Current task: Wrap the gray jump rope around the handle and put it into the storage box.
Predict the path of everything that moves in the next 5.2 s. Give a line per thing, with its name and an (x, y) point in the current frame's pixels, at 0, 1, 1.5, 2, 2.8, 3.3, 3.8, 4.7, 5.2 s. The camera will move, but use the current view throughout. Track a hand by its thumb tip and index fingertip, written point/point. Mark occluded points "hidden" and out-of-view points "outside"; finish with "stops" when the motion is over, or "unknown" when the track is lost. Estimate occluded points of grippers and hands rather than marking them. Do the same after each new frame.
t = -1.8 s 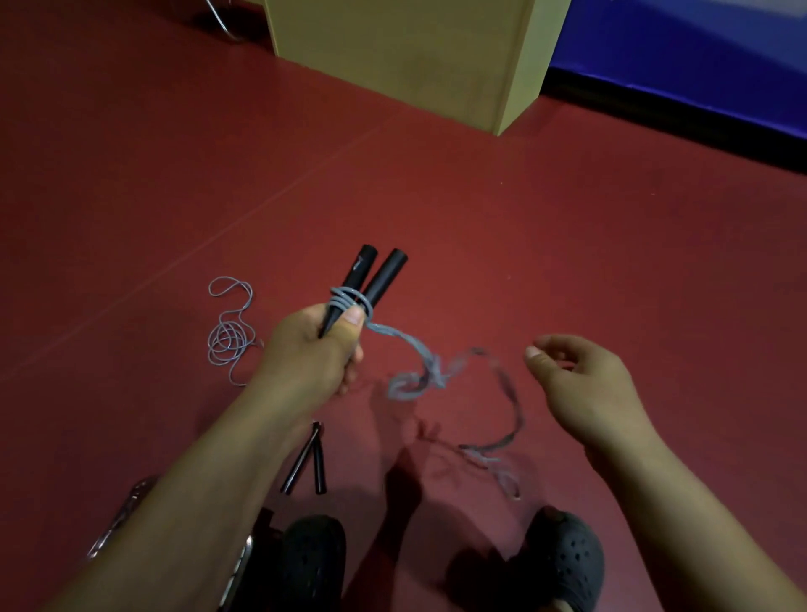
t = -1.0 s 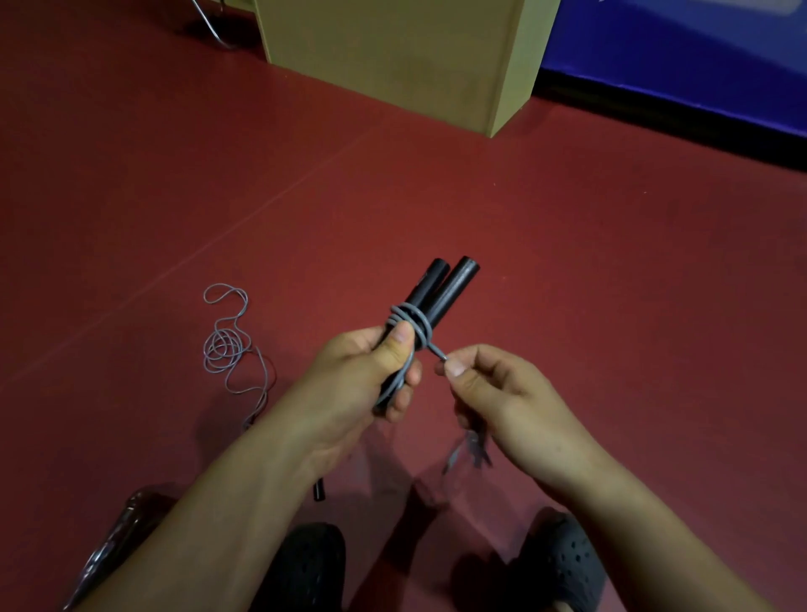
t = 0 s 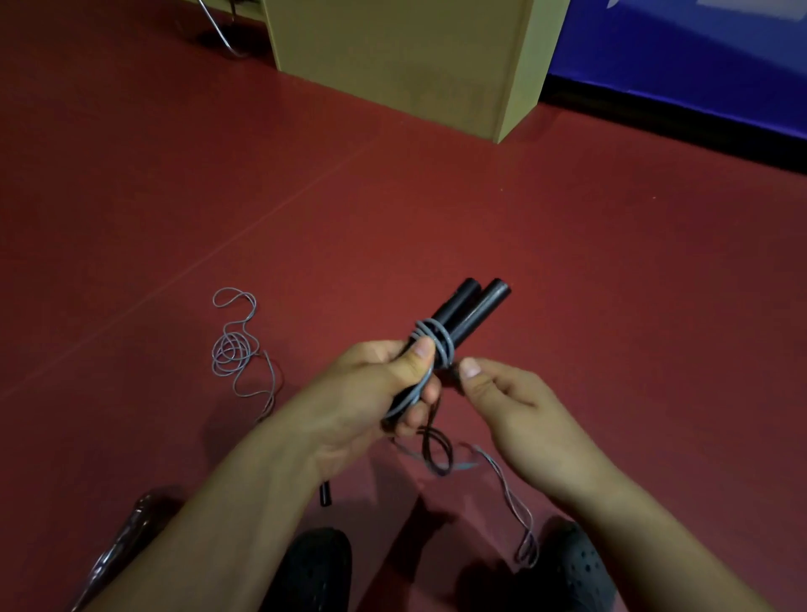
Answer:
gray jump rope with black handles: (435, 341) (407, 366) (469, 439) (457, 454) (461, 358) (397, 319) (371, 326) (459, 437) (480, 445)
left hand: (433, 340)/(443, 370) (409, 376)/(407, 372) (465, 450)/(467, 453) (460, 457)/(430, 484) (451, 379)/(437, 408) (399, 331)/(395, 358) (373, 334)/(365, 359) (445, 450)/(435, 462) (474, 463)/(455, 484)
right hand: (459, 360)/(431, 382) (500, 377)/(504, 406) (489, 365)/(483, 365) (472, 366)/(473, 363) (481, 372)/(493, 391) (449, 384)/(454, 403) (433, 393)/(434, 402) (471, 397)/(488, 377) (486, 386)/(493, 391)

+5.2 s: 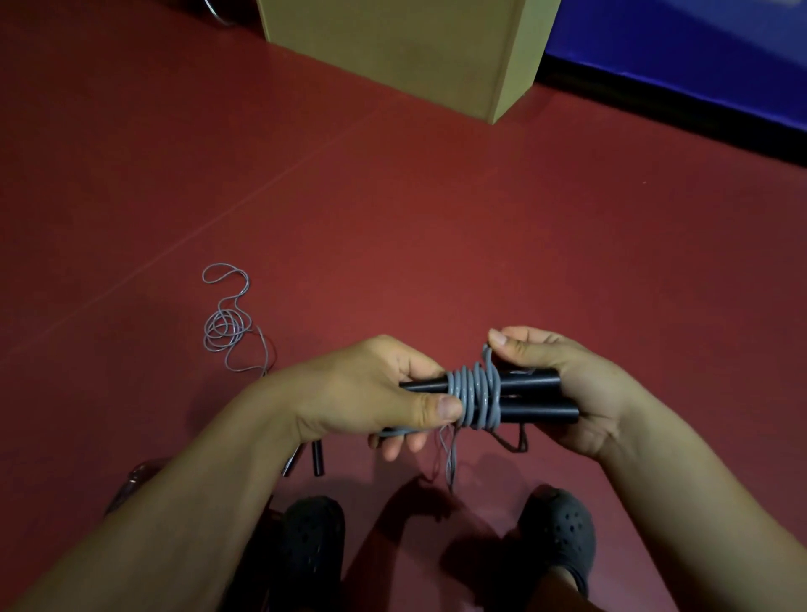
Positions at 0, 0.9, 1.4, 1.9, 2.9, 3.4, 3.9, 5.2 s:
gray jump rope with black handles: (477, 396) (466, 285) (426, 279) (391, 294) (497, 414) (492, 339) (457, 288) (439, 349)
left hand: (472, 411)/(454, 429) (457, 288)/(464, 318) (418, 280)/(428, 308) (383, 298)/(390, 327) (453, 421)/(457, 427) (484, 355)/(471, 384) (453, 298)/(445, 329) (427, 362)/(415, 373)
right hand: (483, 343)/(490, 349) (500, 332)/(483, 352) (483, 326)/(466, 343) (470, 314)/(481, 353) (493, 340)/(486, 340) (477, 320)/(503, 344) (514, 286)/(509, 326) (476, 308)/(470, 342)

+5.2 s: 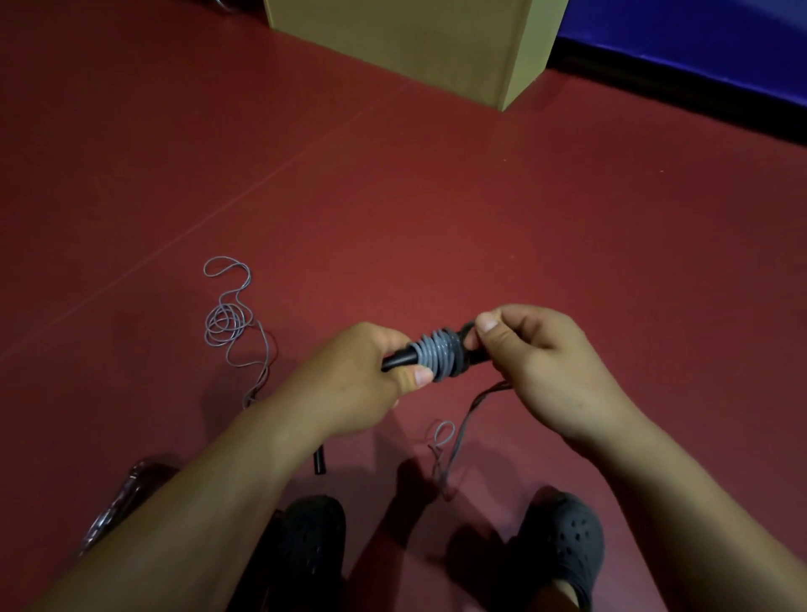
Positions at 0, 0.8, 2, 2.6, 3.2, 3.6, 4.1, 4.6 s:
gray jump rope with black handles: (438, 353) (490, 397) (413, 325) (464, 381) (480, 328) (456, 299) (376, 291) (439, 396)
left hand: (425, 367)/(412, 379) (465, 408)/(450, 427) (400, 337)/(401, 352) (438, 391)/(433, 411) (447, 358)/(463, 370) (433, 337)/(442, 345) (370, 319)/(364, 325) (417, 409)/(396, 431)
right hand: (477, 310)/(471, 347) (496, 320)/(511, 343) (472, 319)/(487, 344) (487, 305)/(491, 308) (500, 326)/(494, 320) (448, 346)/(451, 371) (425, 358)/(430, 374) (469, 329)/(469, 336)

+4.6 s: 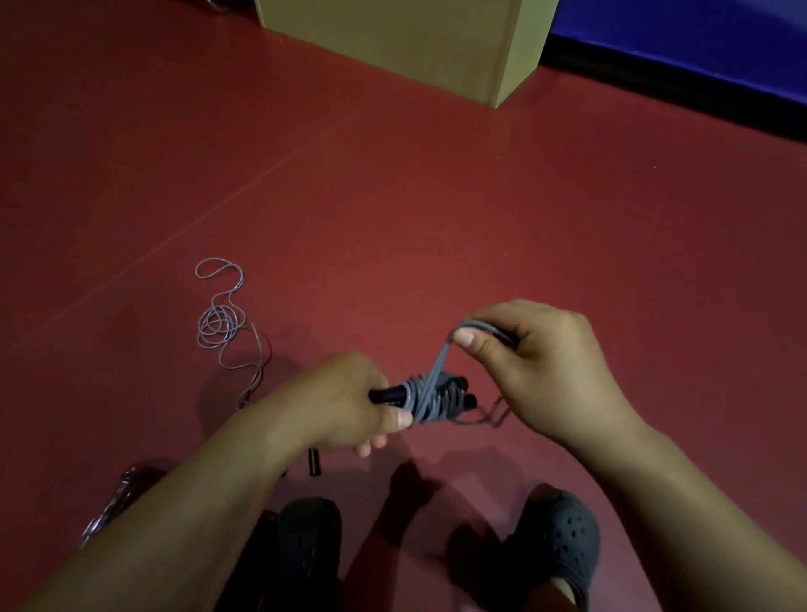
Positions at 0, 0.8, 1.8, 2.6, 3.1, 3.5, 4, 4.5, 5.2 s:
gray jump rope with black handles: (430, 397) (503, 413) (438, 320) (429, 337) (466, 372) (515, 403) (500, 321) (446, 281) (417, 351)
left hand: (408, 411)/(387, 433) (458, 437)/(415, 451) (416, 340)/(386, 374) (420, 361)/(391, 370) (445, 388)/(411, 397) (464, 408)/(435, 426) (458, 351)/(441, 386) (424, 307)/(425, 332) (409, 354)/(379, 388)
right hand: (458, 329)/(459, 336) (491, 321)/(498, 309) (433, 358)/(479, 393) (446, 339)/(449, 359) (462, 318)/(477, 307) (499, 332)/(503, 333) (481, 357)/(479, 356) (434, 334)/(441, 372) (438, 322)/(479, 371)

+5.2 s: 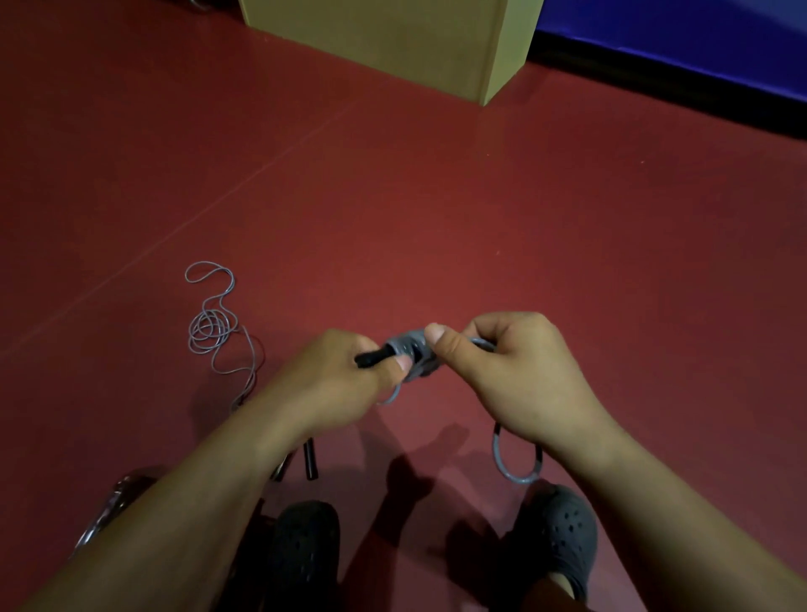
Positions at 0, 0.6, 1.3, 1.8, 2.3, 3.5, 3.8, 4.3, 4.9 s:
gray jump rope with black handles: (411, 353) (470, 432) (514, 398) (482, 301) (443, 297) (416, 339) (417, 349) (462, 377) (461, 347)
left hand: (403, 355)/(374, 391) (436, 440)/(405, 450) (433, 406)/(460, 396) (431, 312)/(441, 349) (415, 298)/(420, 336) (405, 346)/(372, 361) (404, 357)/(388, 355) (435, 362)/(433, 376) (447, 278)/(472, 300)
right hand: (432, 323)/(475, 372) (438, 365)/(477, 368) (474, 331)/(486, 356) (442, 338)/(464, 368) (423, 360)/(421, 378) (419, 361)/(458, 374) (442, 342)/(458, 354) (462, 304)/(475, 331) (505, 269)/(505, 309)

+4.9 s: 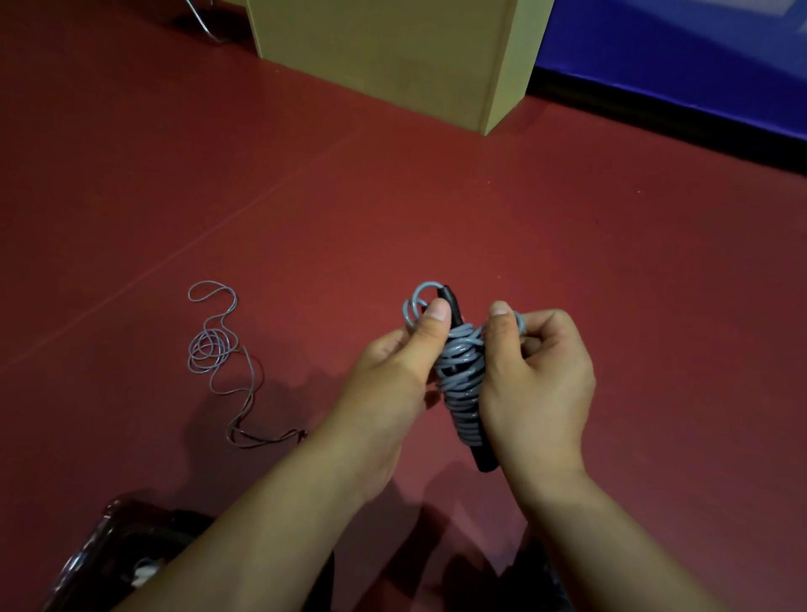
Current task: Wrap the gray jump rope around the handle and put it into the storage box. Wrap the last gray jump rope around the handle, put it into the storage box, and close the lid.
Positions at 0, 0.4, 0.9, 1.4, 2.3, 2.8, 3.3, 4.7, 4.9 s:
gray jump rope with black handles: (462, 376) (393, 389) (412, 348) (435, 363) (409, 381) (402, 413) (264, 461) outside outside
left hand: (448, 308)/(472, 329) (389, 314)/(411, 349) (400, 326)/(405, 354) (428, 346)/(431, 369) (463, 349)/(469, 347) (448, 310)/(412, 382) (271, 333)/(285, 384) outside outside
right hand: (505, 300)/(505, 338) (424, 308)/(428, 348) (451, 319)/(432, 336) (438, 329)/(422, 332) (441, 318)/(464, 334) (450, 310)/(465, 294) (298, 323)/(290, 306) (148, 592)/(140, 595) (139, 579)/(132, 575)

